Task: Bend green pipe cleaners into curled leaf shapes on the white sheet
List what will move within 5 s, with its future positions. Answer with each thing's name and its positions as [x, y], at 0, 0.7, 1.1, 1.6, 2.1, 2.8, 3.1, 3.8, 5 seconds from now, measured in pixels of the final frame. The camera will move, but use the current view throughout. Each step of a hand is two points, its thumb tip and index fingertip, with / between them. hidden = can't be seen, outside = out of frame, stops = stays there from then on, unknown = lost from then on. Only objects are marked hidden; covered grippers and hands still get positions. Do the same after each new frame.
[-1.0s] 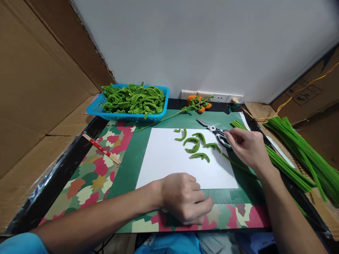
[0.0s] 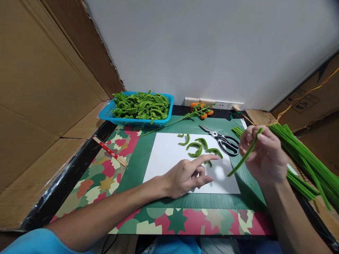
green pipe cleaner: [246, 155] [219, 158] [218, 156] [217, 153] [214, 150] [210, 140] [212, 143] [208, 146] [214, 150]
left hand: [213, 181]/[218, 160] [216, 180]/[211, 174] [212, 178]/[209, 178] [207, 167]/[207, 167] [210, 161]/[207, 161] [205, 151]/[202, 158] [211, 158]/[205, 164] [211, 160]/[206, 167] [205, 154]/[201, 159]
right hand: [256, 135]/[255, 138] [223, 137]/[229, 128] [225, 138]/[224, 136] [222, 142]/[218, 135] [217, 145]/[213, 160] [214, 146]/[215, 158] [211, 148]/[213, 163] [207, 150]/[209, 165] [210, 159]/[208, 148]

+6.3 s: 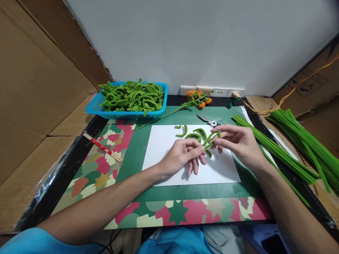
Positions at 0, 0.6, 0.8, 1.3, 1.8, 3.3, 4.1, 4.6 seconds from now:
green pipe cleaner: [212, 138] [216, 149] [217, 150] [215, 147] [216, 147] [214, 146] [207, 149] [200, 144]
left hand: [207, 149]/[204, 156] [212, 159]/[203, 164] [211, 159]/[204, 163] [211, 156]/[203, 160] [212, 156]/[203, 160] [213, 158]/[205, 161] [210, 153]/[206, 151] [203, 142]/[199, 147]
right hand: [214, 141]/[212, 132] [221, 152]/[218, 142] [222, 152]/[221, 143] [222, 147]/[221, 139] [221, 147]/[220, 143] [222, 141]/[219, 145] [222, 131]/[221, 127] [227, 133]/[224, 124]

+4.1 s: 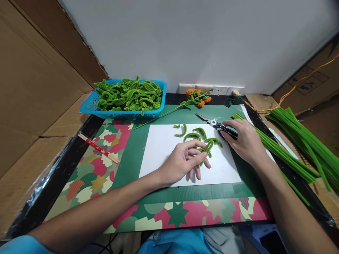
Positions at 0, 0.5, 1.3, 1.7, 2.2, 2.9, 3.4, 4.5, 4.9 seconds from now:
black and white scissors: [219, 126] [219, 127] [222, 127] [218, 130] [212, 133] [207, 136] [206, 136] stops
green pipe cleaner: [207, 150] [199, 145] [180, 132] [181, 129] [184, 131] [187, 137] [187, 140] [183, 143] [183, 145]
left hand: [210, 154]/[205, 151] [202, 143]/[199, 147] [184, 125]/[184, 128] [186, 125]/[185, 129] [188, 126]/[188, 133] [192, 132]/[191, 141] [191, 132]/[190, 141] [194, 134]/[190, 132] [195, 136]/[189, 133]
right hand: [222, 131]/[220, 127] [227, 133]/[224, 123] [223, 134]/[220, 116] [223, 136]/[216, 121] [221, 140]/[212, 124] [216, 142]/[210, 126] [215, 142]/[208, 127] [213, 141]/[209, 130] [215, 141]/[210, 131]

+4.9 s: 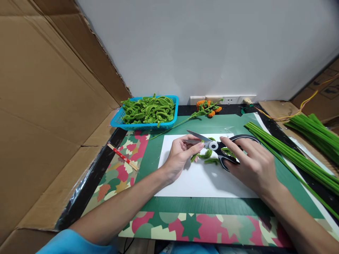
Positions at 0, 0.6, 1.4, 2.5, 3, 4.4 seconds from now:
black and white scissors: [218, 147] [218, 147] [218, 150] [220, 155] [221, 155] [223, 149]
left hand: [207, 145]/[202, 142] [206, 143]/[200, 141] [208, 145]/[201, 145] [212, 150]/[205, 148] [212, 150]/[208, 151] [208, 144]/[206, 146]
right hand: [228, 150]/[222, 140] [228, 151]/[221, 139] [229, 155]/[222, 142] [229, 160]/[223, 148] [231, 161]/[224, 149] [234, 155]/[229, 148]

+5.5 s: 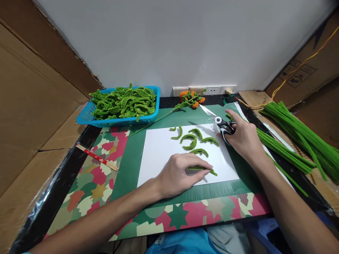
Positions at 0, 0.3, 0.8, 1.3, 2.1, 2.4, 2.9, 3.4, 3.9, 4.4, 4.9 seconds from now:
black and white scissors: [222, 124] [222, 123] [219, 125] [218, 127] [214, 126] stops
green pipe cleaner: [196, 167] [197, 169] [193, 165] [192, 161] [186, 151] [191, 151] [188, 151] [190, 146] [188, 147] [185, 149] [185, 147]
short green pipe cleaner piece: [210, 171] [205, 174] [194, 173] stops
left hand: [210, 171]/[215, 170] [210, 172]/[214, 171] [209, 167]/[212, 165] [205, 163]/[204, 164] [192, 148]/[195, 158] [188, 146]/[193, 148] [190, 151]/[194, 142] [191, 147]/[193, 138] [192, 147]/[192, 141] [194, 146]/[194, 146] [195, 148]/[197, 149]
right hand: [224, 132]/[224, 114] [225, 131]/[223, 121] [226, 132]/[221, 122] [224, 132]/[219, 124] [216, 130]/[213, 126] [196, 156]/[190, 151] [195, 152]/[186, 149] [197, 148]/[192, 149] [198, 148]/[193, 149] [201, 146]/[196, 148] [204, 152]/[197, 154]

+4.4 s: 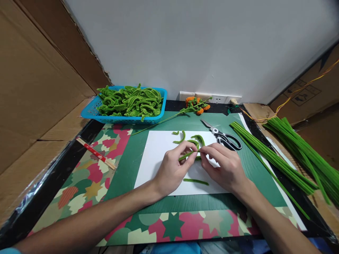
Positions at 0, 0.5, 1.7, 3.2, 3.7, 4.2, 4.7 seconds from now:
green pipe cleaner: [188, 155] [188, 153] [189, 154] [204, 145] [203, 147] [197, 149] [197, 151]
left hand: [197, 152]/[197, 153] [198, 155]/[200, 156] [201, 152]/[197, 154] [205, 158]/[201, 164] [205, 156]/[203, 162] [202, 154]/[197, 164] [201, 151]/[196, 162]
right hand: [204, 154]/[199, 155] [207, 159]/[200, 161] [204, 152]/[202, 156] [205, 146]/[203, 146] [202, 148]/[201, 145] [206, 152]/[192, 147] [203, 156]/[191, 146]

